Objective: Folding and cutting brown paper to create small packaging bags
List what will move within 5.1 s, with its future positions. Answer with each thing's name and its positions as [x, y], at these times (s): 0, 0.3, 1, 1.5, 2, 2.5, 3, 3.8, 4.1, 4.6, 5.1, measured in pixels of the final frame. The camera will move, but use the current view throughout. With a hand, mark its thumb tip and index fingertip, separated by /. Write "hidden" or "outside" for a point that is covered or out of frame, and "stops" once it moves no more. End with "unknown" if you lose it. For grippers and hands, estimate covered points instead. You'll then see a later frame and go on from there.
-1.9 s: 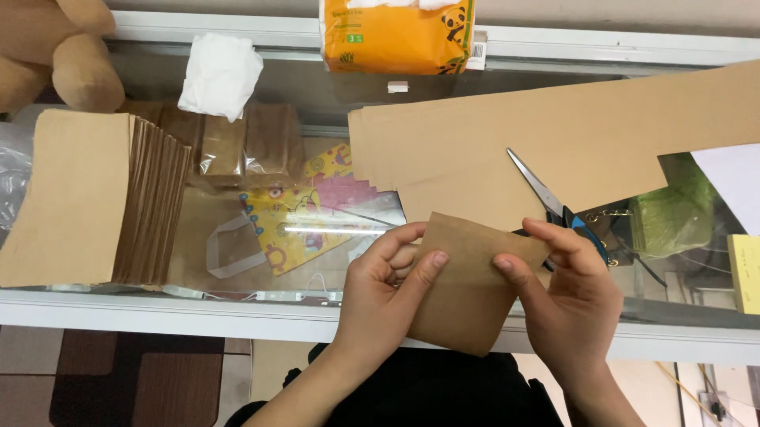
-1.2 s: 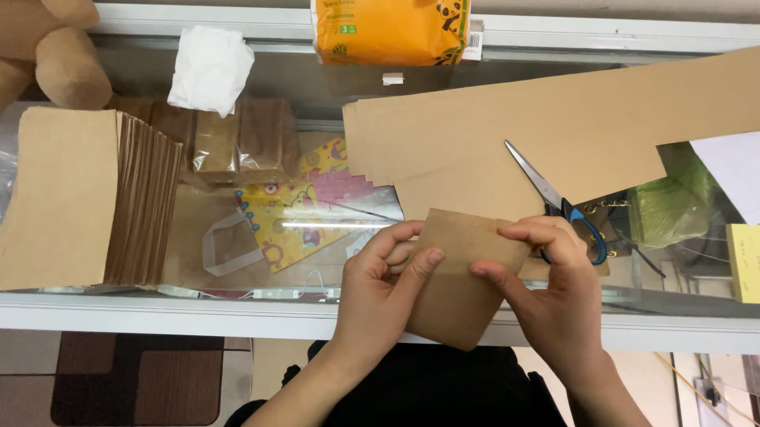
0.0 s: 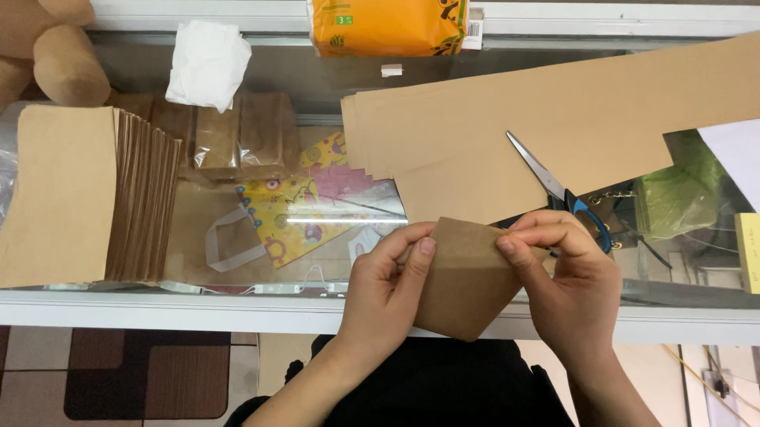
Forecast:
folded brown paper piece: [468, 280] [468, 285] [469, 286] [458, 304] [432, 256] [382, 231] [395, 234] [388, 233] [388, 234] [387, 238] [386, 245]
left hand: [427, 243]/[445, 232] [428, 245]/[447, 233] [429, 246]/[446, 234] [446, 254]/[462, 246] [376, 220]/[369, 214] [427, 245]/[425, 201] [371, 245]/[346, 207] [343, 279]/[322, 208] [318, 225]/[323, 206] [325, 243]/[326, 209] [343, 298]/[321, 202]
right hand: [505, 238]/[515, 246] [507, 239]/[516, 247] [503, 240]/[517, 243] [482, 253]/[465, 248] [502, 218]/[492, 221] [441, 205]/[441, 211] [446, 206]/[449, 216] stops

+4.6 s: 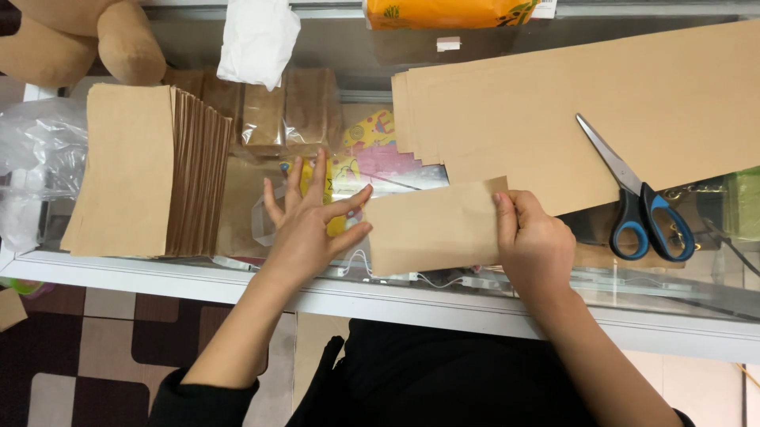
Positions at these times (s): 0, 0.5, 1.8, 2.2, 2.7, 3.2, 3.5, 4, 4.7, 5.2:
folded brown paper piece: [433, 228] [432, 235] [483, 230] [487, 242] [522, 254] [548, 254] [543, 260] [533, 262] [526, 252] [516, 262]
left hand: [369, 230]/[372, 194] [386, 288]/[367, 187] [449, 272]/[433, 188] [440, 274]/[419, 191] [479, 247]/[493, 239] [537, 278]/[562, 253] [527, 285]/[542, 261] [518, 279]/[530, 255] [498, 269]/[503, 258] [453, 242]/[460, 248]
right hand: [498, 199]/[504, 208] [496, 198]/[503, 209] [566, 213]/[539, 211] [582, 220]/[528, 208] [575, 245]/[534, 210] [588, 224]/[553, 239] [596, 224]/[553, 215] [582, 224]/[539, 223] [602, 220]/[550, 222] [571, 272]/[555, 229]

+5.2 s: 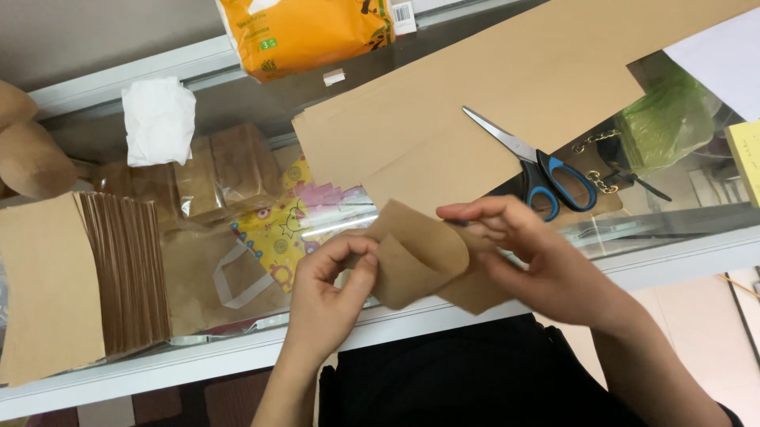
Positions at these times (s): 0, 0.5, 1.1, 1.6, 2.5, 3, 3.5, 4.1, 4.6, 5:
folded brown paper piece: [430, 257] [445, 292] [461, 275] [458, 286] [347, 268] [340, 257] [337, 255] [358, 257] [364, 264] [365, 259]
black and blue scissors: [531, 157] [531, 157] [531, 157] [531, 157] [531, 165] [525, 192] [481, 307] [457, 290] [462, 286] [457, 296]
left hand: [372, 256]/[381, 259] [352, 251]/[378, 259] [413, 264]/[403, 243] [424, 266]/[405, 251] [307, 233]/[320, 231] [299, 240]/[311, 230] [296, 243]/[318, 214] [315, 251]/[328, 246] [325, 254]/[327, 252] [321, 212]/[328, 222]
right hand: [476, 252]/[451, 217] [457, 244]/[456, 222] [473, 220]/[530, 174] [485, 213]/[527, 177] [540, 213]/[542, 177] [541, 251]/[528, 198] [589, 339]/[501, 297] [560, 344]/[455, 291] [569, 335]/[456, 294] [569, 350]/[458, 295]

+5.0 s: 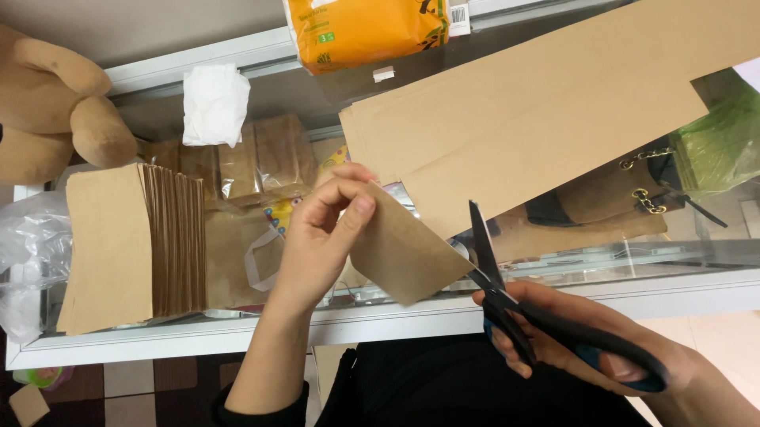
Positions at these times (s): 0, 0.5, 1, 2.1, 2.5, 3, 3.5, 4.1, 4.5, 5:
folded brown paper piece: [404, 249] [391, 266] [409, 235] [390, 240] [391, 241] [388, 243] [385, 243] [378, 244] [374, 245] [366, 251]
black and blue scissors: [496, 293] [482, 299] [472, 302] [466, 289] [464, 293] stops
left hand: [366, 199]/[371, 210] [377, 199]/[341, 229] [364, 206]/[353, 188] [363, 203]/[360, 157] [362, 206]/[360, 159] [362, 205]/[360, 158] [363, 204]/[360, 156] [357, 205]/[354, 156] stops
right hand: [616, 356]/[495, 294] [578, 380]/[489, 296] [559, 376]/[474, 302] [548, 357]/[477, 293] [548, 361]/[476, 296] [546, 358]/[474, 296] [535, 360]/[473, 297] [516, 355]/[469, 295] [507, 351]/[469, 296] [505, 352]/[470, 297]

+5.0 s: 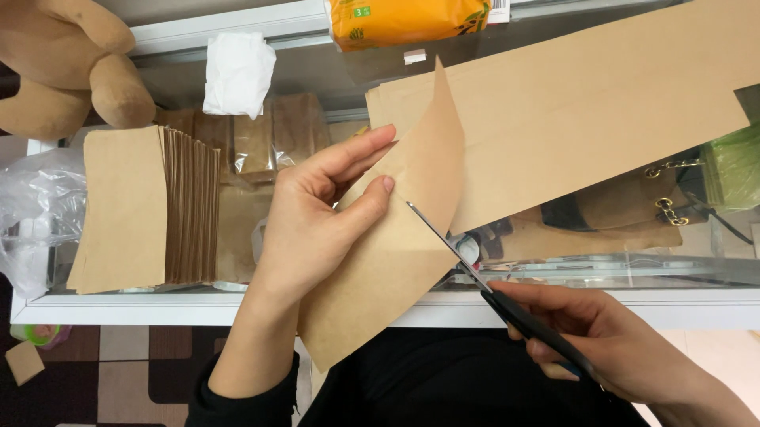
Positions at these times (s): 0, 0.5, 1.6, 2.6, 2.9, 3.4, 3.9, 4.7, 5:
folded brown paper piece: [398, 231] [401, 248] [410, 272] [404, 280] [373, 264] [491, 215] [507, 219] [497, 243] [492, 205]
black and blue scissors: [486, 288] [488, 283] [489, 286] [484, 285] [509, 286] [635, 192] stops
left hand: [391, 182]/[391, 133] [382, 196]/[398, 142] [410, 223]/[428, 152] [411, 230]/[428, 152] [370, 204]/[358, 122] [465, 149]/[458, 122] [464, 236]/[439, 192] [481, 264]/[481, 235] [446, 245]/[454, 246]
right hand: [522, 347]/[488, 290] [542, 345]/[498, 288] [526, 343]/[489, 284] [517, 340]/[484, 286] [547, 349]/[514, 286] [629, 240]/[658, 195] [624, 236]/[641, 202] [511, 260]/[503, 232] [503, 259]/[525, 206]

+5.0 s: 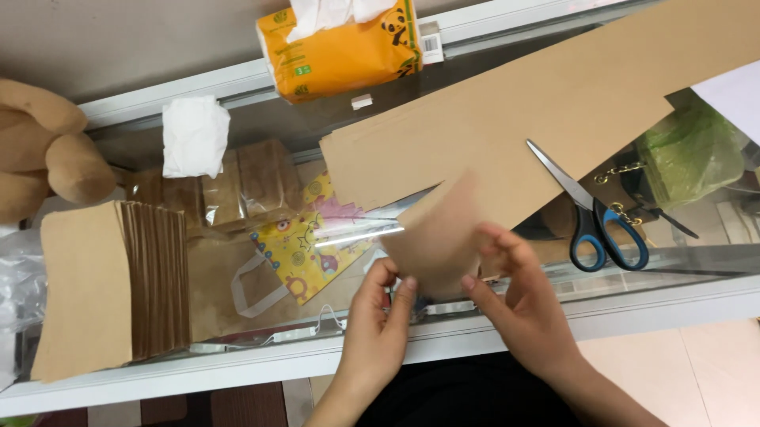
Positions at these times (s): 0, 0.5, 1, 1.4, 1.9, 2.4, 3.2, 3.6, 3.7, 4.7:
folded brown paper piece: [439, 240] [443, 267] [55, 291] [81, 297] [87, 286] stops
black and blue scissors: [588, 203] [588, 203] [588, 203] [588, 203] [588, 203] [612, 214] [654, 210] stops
brown paper strip: [540, 176] [540, 176] [501, 193] [497, 195] [535, 176] [542, 185] [410, 199] [393, 224] [367, 262] [388, 256]
left hand: [410, 277]/[418, 277] [381, 273]/[396, 260] [29, 350]/[24, 325] [13, 345]/[11, 330] [398, 247]/[388, 228] [438, 251]/[424, 229] [284, 266]/[281, 256] [278, 259]/[283, 281] [276, 247]/[274, 222] [305, 246]/[319, 224]
right hand: [467, 283]/[482, 229] [459, 272]/[450, 240] [458, 271]/[449, 257] [453, 272]/[442, 265] [481, 254]/[474, 236] [590, 224]/[614, 200] [478, 189]/[482, 224] [461, 231]/[459, 265] [449, 281]/[457, 304] [449, 283]/[445, 299]

